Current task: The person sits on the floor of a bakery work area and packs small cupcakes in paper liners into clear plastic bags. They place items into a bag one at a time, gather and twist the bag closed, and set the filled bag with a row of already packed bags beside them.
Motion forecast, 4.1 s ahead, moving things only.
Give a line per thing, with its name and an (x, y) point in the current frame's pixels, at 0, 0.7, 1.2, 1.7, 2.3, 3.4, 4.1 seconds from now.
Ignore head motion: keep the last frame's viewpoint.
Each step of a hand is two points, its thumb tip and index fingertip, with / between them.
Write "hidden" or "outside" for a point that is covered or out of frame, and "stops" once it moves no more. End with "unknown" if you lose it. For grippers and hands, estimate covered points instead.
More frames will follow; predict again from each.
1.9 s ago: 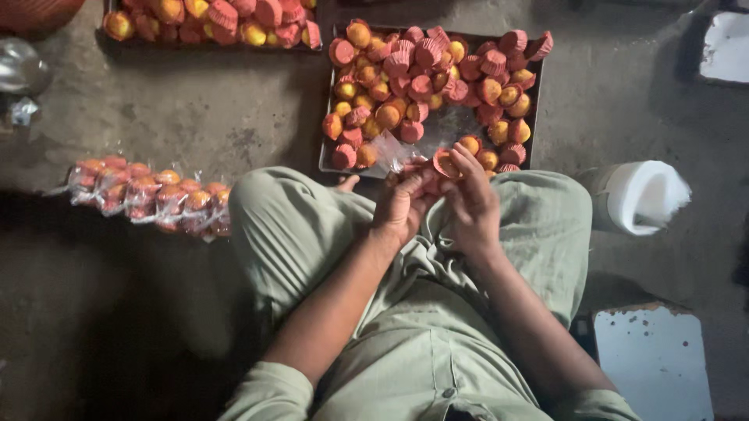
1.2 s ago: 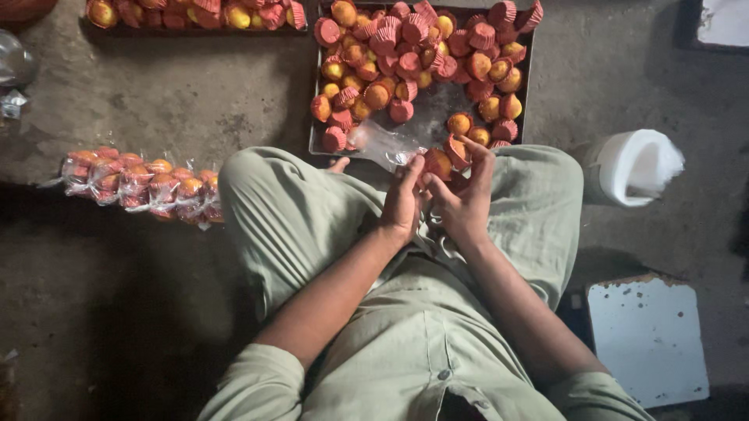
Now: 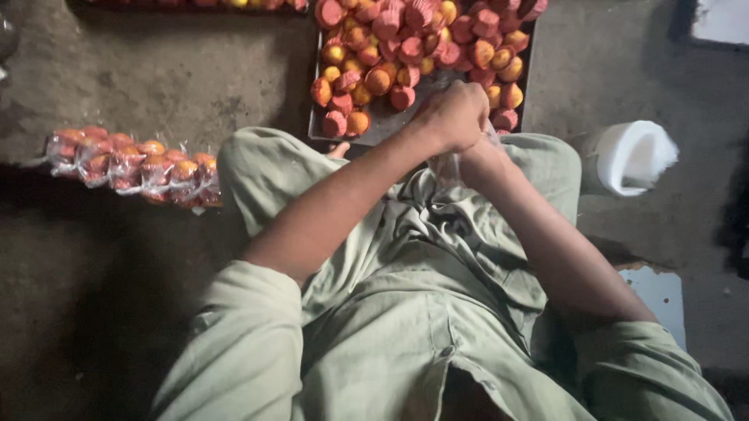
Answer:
clear plastic cupcake bag: (451, 158) (419, 109) (343, 23) (339, 29) (366, 47) (468, 139) (513, 200)
handful of cupcakes in red liners: (442, 132) (418, 119) (343, 19) (337, 27) (364, 48) hidden hidden
handful of cupcakes in red liners: (470, 30) (470, 30) (464, 21) (448, 29) (468, 35) hidden hidden
left hand: (478, 128)/(483, 127) (401, 106)/(422, 84) (313, 22)/outside (312, 28)/outside (343, 48)/(358, 16) (458, 130)/(487, 108) (590, 259)/(620, 258)
right hand: (445, 152)/(437, 141) (462, 140)/(433, 118) (451, 26)/outside (432, 32)/(444, 13) (446, 37)/(473, 8) (454, 151)/(448, 133) (528, 240)/(527, 221)

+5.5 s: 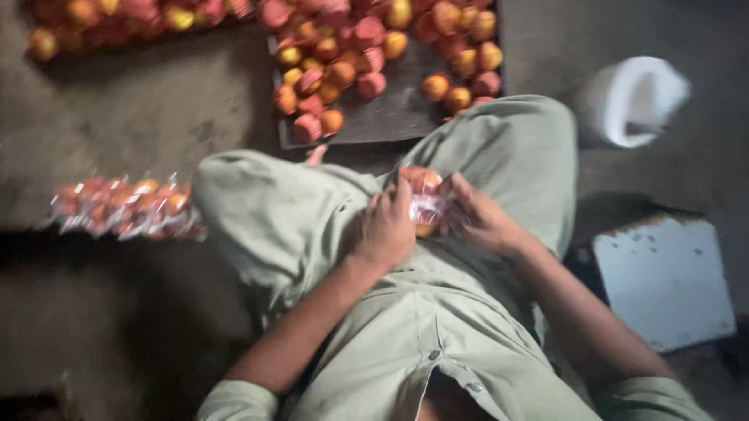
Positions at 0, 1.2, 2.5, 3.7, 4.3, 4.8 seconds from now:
clear plastic cupcake bag: (423, 200) (513, 165) (99, 140) hidden hidden hidden
left hand: (408, 214)/(402, 194) (517, 212)/(539, 161) (36, 139)/(59, 134) (233, 214)/(227, 217) (237, 210)/(227, 210) (350, 175)/(340, 142)
right hand: (446, 209)/(440, 198) (544, 186)/(551, 180) (466, 146)/(480, 138) (453, 123)/(461, 114) (607, 120)/(615, 132) (513, 132)/(519, 106)

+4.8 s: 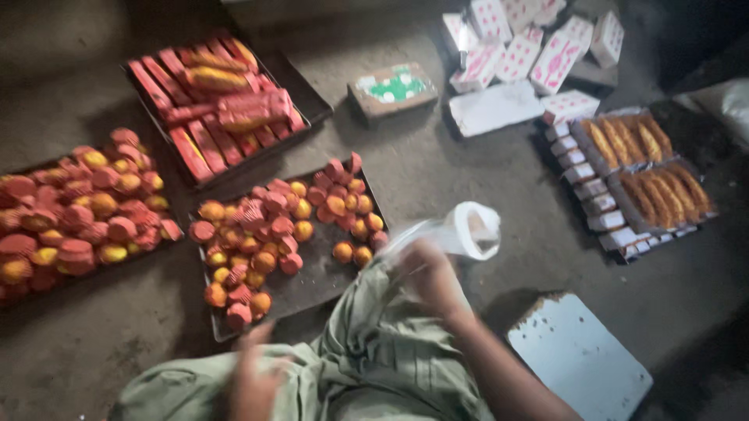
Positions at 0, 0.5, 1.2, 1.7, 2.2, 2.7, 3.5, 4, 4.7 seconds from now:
clear plastic cupcake bag: (412, 237) (223, 298) (230, 302) (265, 297) (299, 278) (272, 313) (327, 313) (151, 266) (182, 237)
handful of cupcakes in red liners: hidden hidden hidden hidden hidden hidden hidden (245, 264) (272, 226)
left hand: (282, 359)/(268, 330) (202, 309)/(198, 306) (236, 291)/(221, 293) (258, 327)/(263, 317) (248, 294)/(253, 293) (277, 309)/(267, 303) (317, 325)/(318, 314) (226, 269)/(195, 250) (223, 251)/(220, 234)
right hand: (407, 280)/(404, 261) (321, 334)/(322, 325) (317, 316)/(320, 296) (298, 293)/(291, 284) (340, 235)/(341, 239) (298, 323)/(299, 318) (331, 348)/(312, 324) (250, 276)/(242, 255) (268, 234)/(274, 216)

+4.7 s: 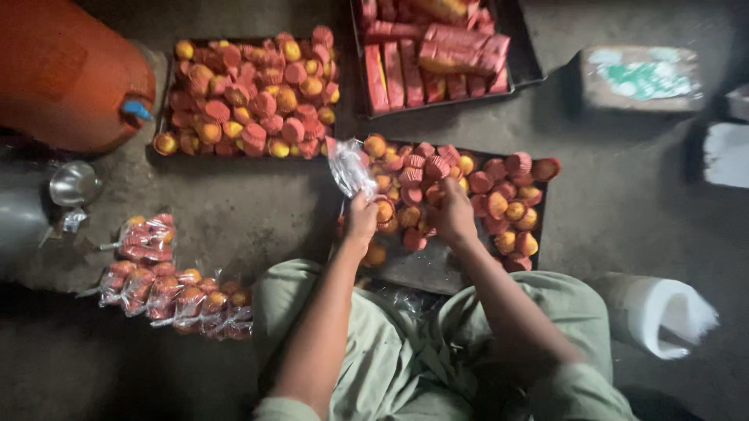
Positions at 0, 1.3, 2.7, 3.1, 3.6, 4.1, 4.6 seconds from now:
clear plastic cupcake bag: (350, 170) (442, 295) (366, 232) (374, 235) (371, 236) (385, 241) (445, 303)
handful of cupcakes in red liners: (434, 196) (442, 334) (369, 232) (375, 234) (370, 235) (383, 237) hidden
handful of cupcakes in red liners: hidden hidden hidden (479, 210) (440, 221) (455, 222) (452, 297)
left hand: (379, 200)/(382, 180) (428, 307)/(444, 293) (348, 240)/(358, 217) (351, 243)/(363, 217) (346, 240)/(358, 214) (358, 240)/(371, 219) (422, 288)/(448, 269)
right hand: (427, 202)/(441, 187) (449, 354)/(447, 325) (476, 218)/(480, 196) (474, 218)/(483, 203) (436, 217)/(462, 218) (439, 228)/(478, 207) (451, 326)/(438, 299)

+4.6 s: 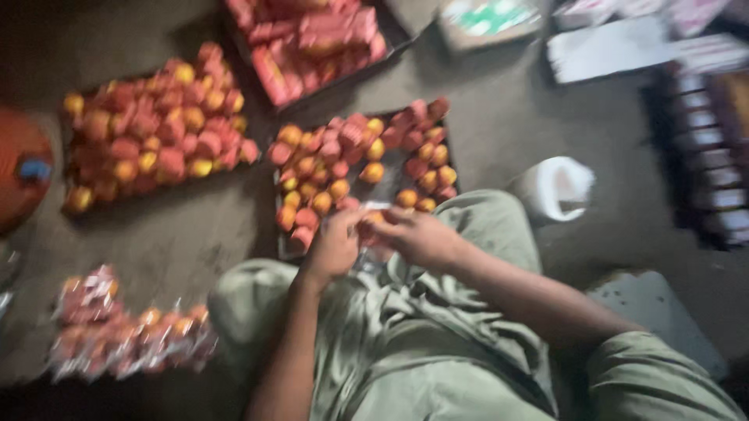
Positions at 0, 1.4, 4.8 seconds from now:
clear plastic cupcake bag: (374, 232) (482, 262) hidden
left hand: (354, 228)/(370, 205) (559, 303)/(571, 306) unknown
right hand: (385, 247)/(365, 227) (514, 293)/(499, 281) unknown

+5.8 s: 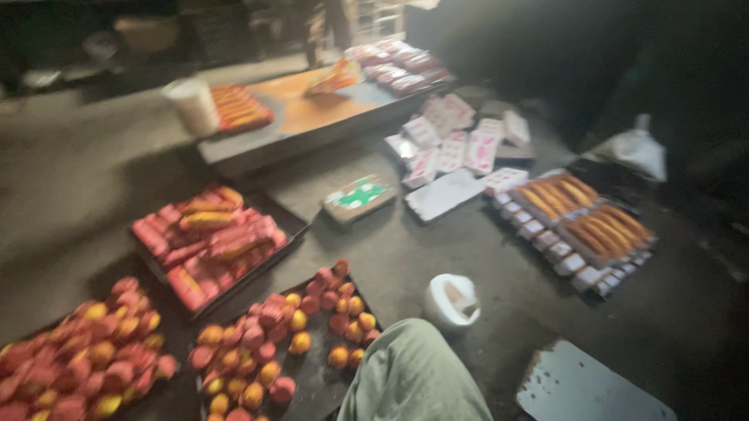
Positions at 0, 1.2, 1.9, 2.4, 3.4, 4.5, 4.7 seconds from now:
clear plastic cupcake bag: hidden (395, 365) (363, 415) outside outside outside outside
left hand: (318, 364)/(321, 352) (433, 410)/(416, 359) outside/(400, 417) outside outside (291, 420)/outside outside

